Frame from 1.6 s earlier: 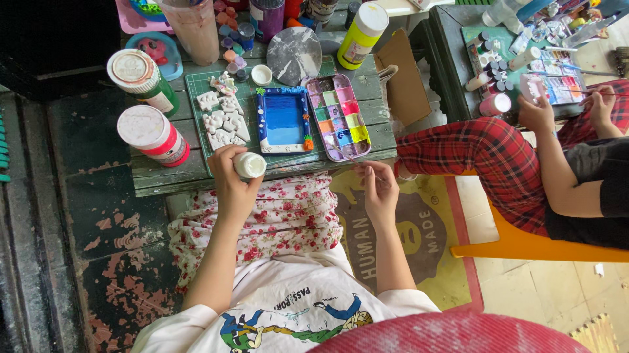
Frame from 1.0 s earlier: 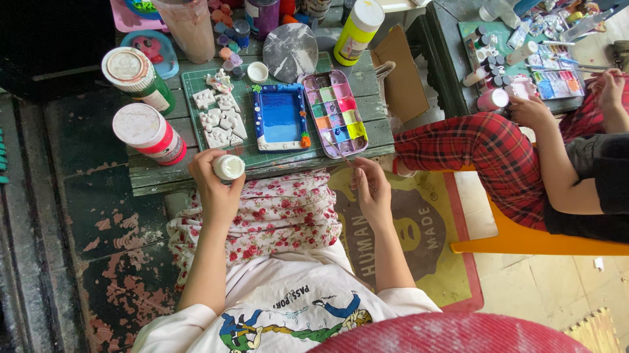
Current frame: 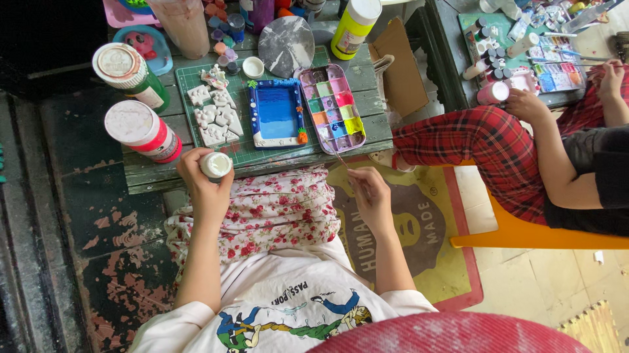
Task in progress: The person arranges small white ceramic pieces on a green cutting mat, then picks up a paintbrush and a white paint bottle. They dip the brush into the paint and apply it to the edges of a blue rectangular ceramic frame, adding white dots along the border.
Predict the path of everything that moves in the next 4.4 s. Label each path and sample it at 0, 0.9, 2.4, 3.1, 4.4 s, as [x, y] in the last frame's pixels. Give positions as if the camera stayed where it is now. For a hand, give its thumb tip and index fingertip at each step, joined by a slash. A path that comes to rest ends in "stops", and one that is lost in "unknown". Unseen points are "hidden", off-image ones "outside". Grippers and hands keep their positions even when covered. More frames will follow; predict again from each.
small white paint bottle: [216, 166] [208, 167] [201, 160] stops
thin pale-handled paintbrush: [341, 160] [356, 153] [355, 152] [356, 150] [349, 157]
left hand: [231, 165]/[209, 152] [224, 165]/[201, 155] [220, 161]/[193, 152] stops
right hand: [354, 180]/[351, 172] [374, 163]/[369, 162] [380, 160]/[373, 163] [379, 159]/[374, 160] [358, 171]/[366, 180]

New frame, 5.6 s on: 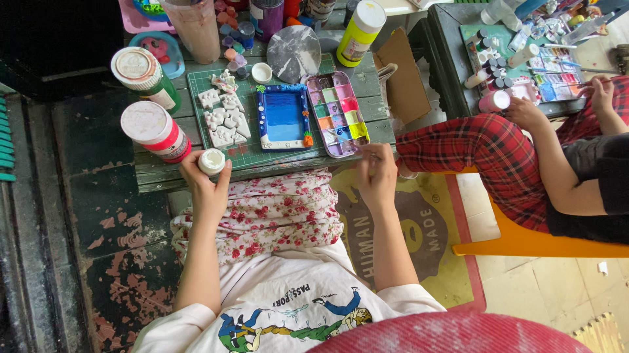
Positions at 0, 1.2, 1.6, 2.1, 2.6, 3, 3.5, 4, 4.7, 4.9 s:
small white paint bottle: [211, 163] [212, 165] [209, 165] [205, 167] [219, 163] [265, 155] [240, 149] [229, 147] [259, 156] [263, 168]
white bottle cap: [261, 73] [261, 73] [261, 73] [261, 73] [261, 73] [261, 73] [268, 77] [268, 73] [271, 147] [280, 155]
thin pale-handled paintbrush: [354, 145] [371, 116] [376, 118] [362, 120] [365, 122] [369, 119] [376, 113] stops
left hand: [229, 164]/[203, 154] [229, 165]/[204, 155] [227, 166]/[203, 156] [224, 168]/[198, 157] [240, 166]/[216, 153] [281, 163]/[261, 140] [258, 157]/[235, 142] [249, 155]/[226, 139] [267, 163]/[271, 156] [261, 151]/[275, 174]
right hand: [368, 154]/[365, 148] [406, 124]/[406, 124] [411, 120]/[411, 120] [395, 118]/[398, 118] [385, 121]/[393, 118] [342, 148]/[349, 125] [275, 90]/[279, 69] [273, 94]/[268, 67] [287, 159]/[264, 137] [295, 164]/[272, 147]

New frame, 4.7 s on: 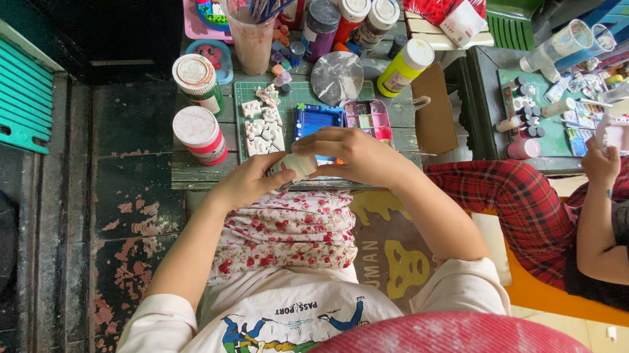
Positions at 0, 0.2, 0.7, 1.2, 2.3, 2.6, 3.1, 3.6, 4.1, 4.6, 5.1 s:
small white paint bottle: [288, 169] [291, 182] [305, 167] [318, 133] [348, 121] [410, 116] [403, 111] stops
white bottle cap: [304, 164] [312, 174] [319, 163] [332, 124] hidden hidden hidden [413, 106] stops
blue rectangular ceramic frame: [319, 123] [319, 123] [319, 123] [319, 123] [319, 123] [319, 123] [319, 123] [319, 123] [314, 136] [314, 137] [306, 147]
left hand: [294, 176]/[296, 169] [291, 165]/[298, 188] [309, 176]/[301, 173] [328, 151]/[312, 144] [328, 135]/[315, 99] [276, 150]/[277, 139] [281, 158]/[282, 145] [286, 152]/[284, 136] [281, 165]/[283, 148] [283, 172]/[287, 156] [298, 155]/[300, 139]
right hand: [315, 177]/[297, 153] [323, 183]/[305, 164] [320, 179]/[310, 151] [330, 122]/[334, 121] [359, 102]/[371, 103] [405, 109]/[427, 105] [396, 112]/[407, 97] [344, 159]/[356, 122] [310, 176]/[299, 106] [311, 174]/[296, 106] [311, 189]/[292, 120]

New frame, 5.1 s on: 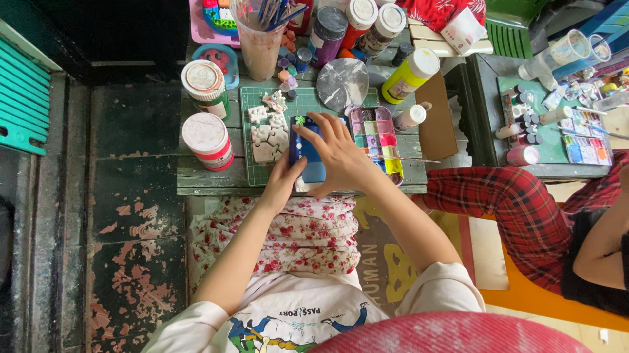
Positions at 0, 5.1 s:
left hand: [301, 159]/[303, 143] [312, 162]/[315, 151]

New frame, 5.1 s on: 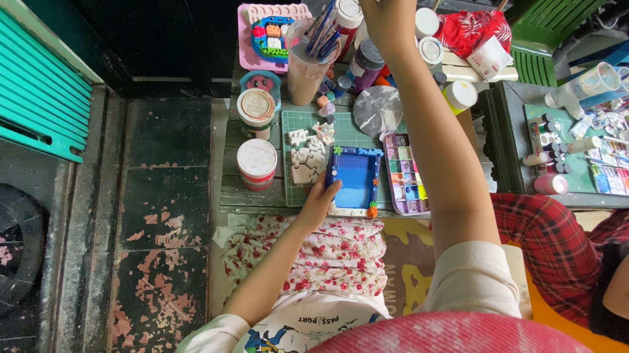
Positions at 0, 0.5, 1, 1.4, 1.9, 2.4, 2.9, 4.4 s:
blue rectangular ceramic frame: [354, 181] [354, 181] [349, 192] [328, 210] [312, 205] [311, 205] [308, 204] [318, 203]
blue-handled paintbrush: hidden hidden hidden [344, 119] [360, 131] [352, 143] [354, 154] [436, 185]
lumpy white ceramic piece: [323, 131] [323, 131] [323, 131] [323, 131] [323, 131] [327, 134] [327, 134] [335, 147]
left hand: [339, 182]/[340, 170] [338, 182]/[339, 169] [332, 196]/[333, 180] [310, 213]/[312, 197] [296, 208]/[297, 192] [294, 207]/[295, 192] [293, 207]/[292, 192] [304, 204]/[304, 190]

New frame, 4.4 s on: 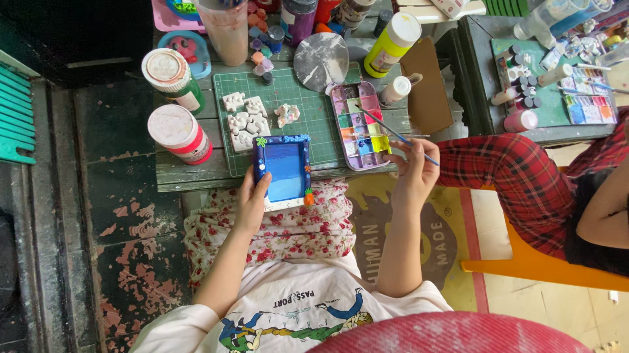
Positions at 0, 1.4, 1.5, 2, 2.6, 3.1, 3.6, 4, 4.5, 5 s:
blue rectangular ceramic frame: [284, 172] [299, 152] stops
blue-handled paintbrush: [397, 135] [390, 167] [397, 168] [390, 168] [376, 166] stops
left hand: [268, 175]/[268, 161] [282, 154]/[283, 141] stops
right hand: [419, 146]/[413, 140] [399, 175]/[398, 172] [407, 175]/[406, 173] [400, 175]/[397, 173] [382, 172]/[382, 168] [382, 168]/[382, 164] stops

